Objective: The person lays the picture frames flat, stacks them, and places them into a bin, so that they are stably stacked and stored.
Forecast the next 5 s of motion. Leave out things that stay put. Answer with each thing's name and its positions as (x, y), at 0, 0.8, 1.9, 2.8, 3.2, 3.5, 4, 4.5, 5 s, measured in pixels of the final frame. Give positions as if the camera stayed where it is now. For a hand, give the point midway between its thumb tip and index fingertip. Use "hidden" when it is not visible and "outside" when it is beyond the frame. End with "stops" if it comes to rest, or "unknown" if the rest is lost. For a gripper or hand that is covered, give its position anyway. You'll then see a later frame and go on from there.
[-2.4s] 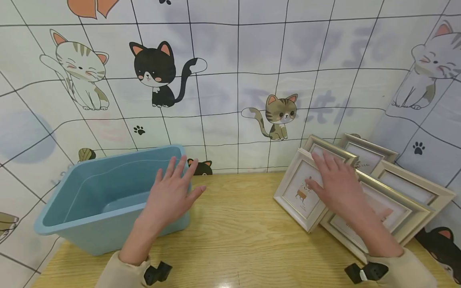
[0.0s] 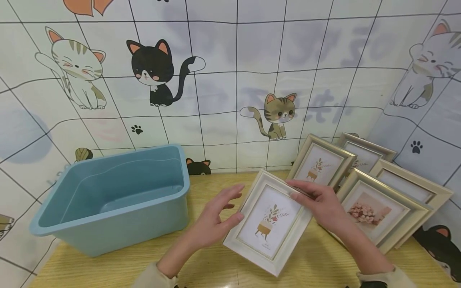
white picture frame with plant print: (269, 222) (260, 228) (263, 228) (262, 222) (258, 231) (253, 237) (251, 246) stops
left hand: (247, 200) (253, 201) (251, 204) (239, 207) (235, 209) (233, 212) (234, 219) (236, 221) (235, 223)
right hand: (292, 188) (286, 192) (289, 194) (296, 197) (295, 216) (292, 229) (290, 248) (290, 252) (288, 252)

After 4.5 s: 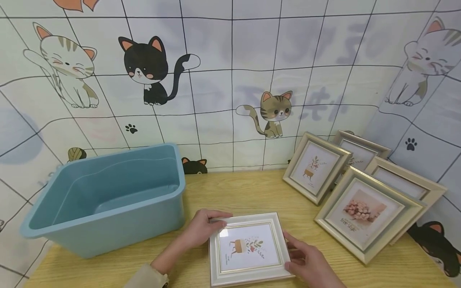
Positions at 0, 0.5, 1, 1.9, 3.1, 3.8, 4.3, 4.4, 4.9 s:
gold picture frame with pink flower photo: (363, 210) (363, 210) (363, 210) (363, 210) (363, 210) (363, 210) (362, 212) (362, 213) (343, 213)
left hand: (233, 220) (232, 222) (230, 224) (231, 224) (231, 224) (231, 224) (228, 221) (227, 219) (235, 205)
right hand: (287, 250) (285, 251) (284, 253) (287, 249) (393, 175) (386, 183) (386, 187) (386, 187) (378, 184)

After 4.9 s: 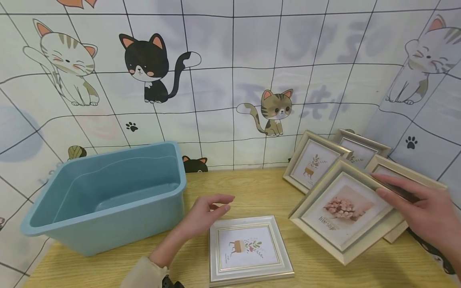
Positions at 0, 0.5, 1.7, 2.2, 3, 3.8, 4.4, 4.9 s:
gold picture frame with pink flower photo: (344, 210) (293, 228) (262, 244) (262, 245) (265, 237) (261, 227) (252, 232) (248, 240)
left hand: (236, 203) (255, 204) (260, 208) (259, 213) (253, 213) (237, 205) (228, 207) (227, 214)
right hand: (379, 182) (326, 198) (297, 212) (298, 214) (301, 210) (301, 209) (292, 225) (286, 235)

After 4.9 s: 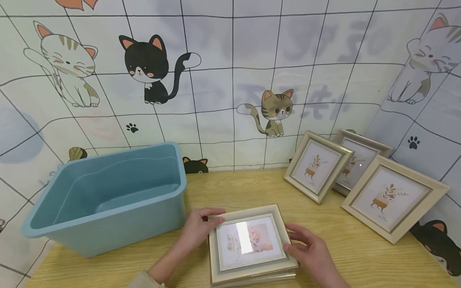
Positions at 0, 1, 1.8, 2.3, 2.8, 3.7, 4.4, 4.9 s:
right hand: (287, 236) (286, 244) (286, 244) (286, 244) (289, 240) (341, 154) (339, 142) (336, 144)

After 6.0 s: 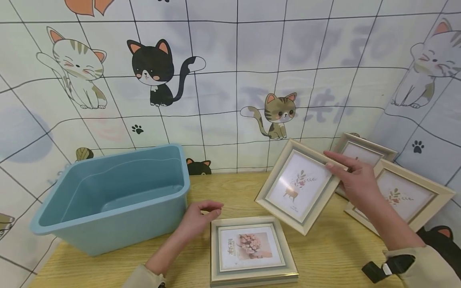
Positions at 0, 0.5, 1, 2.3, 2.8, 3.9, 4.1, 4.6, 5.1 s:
gold picture frame with plant print: (297, 186) (284, 204) (275, 208) (265, 221) (268, 220) (268, 207) (265, 209) (252, 219) (249, 231)
left hand: (224, 209) (235, 196) (245, 191) (253, 187) (253, 193) (242, 197) (239, 197) (231, 197) (230, 205)
right hand: (330, 158) (313, 173) (304, 177) (298, 184) (302, 184) (305, 180) (302, 189) (294, 213) (289, 231)

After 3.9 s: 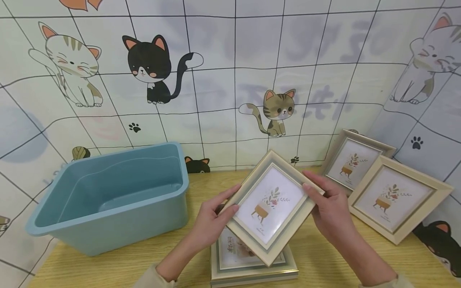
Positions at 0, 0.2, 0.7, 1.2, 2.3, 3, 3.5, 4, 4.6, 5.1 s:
gold picture frame with plant print: (268, 205) (264, 207) (252, 218) (248, 229) (248, 237) stops
left hand: (242, 196) (238, 195) (230, 195) (229, 203) (231, 210) stops
right hand: (305, 177) (302, 186) (294, 211) (289, 228) (290, 241) (290, 240) (290, 242) (290, 243) (332, 214) (390, 178)

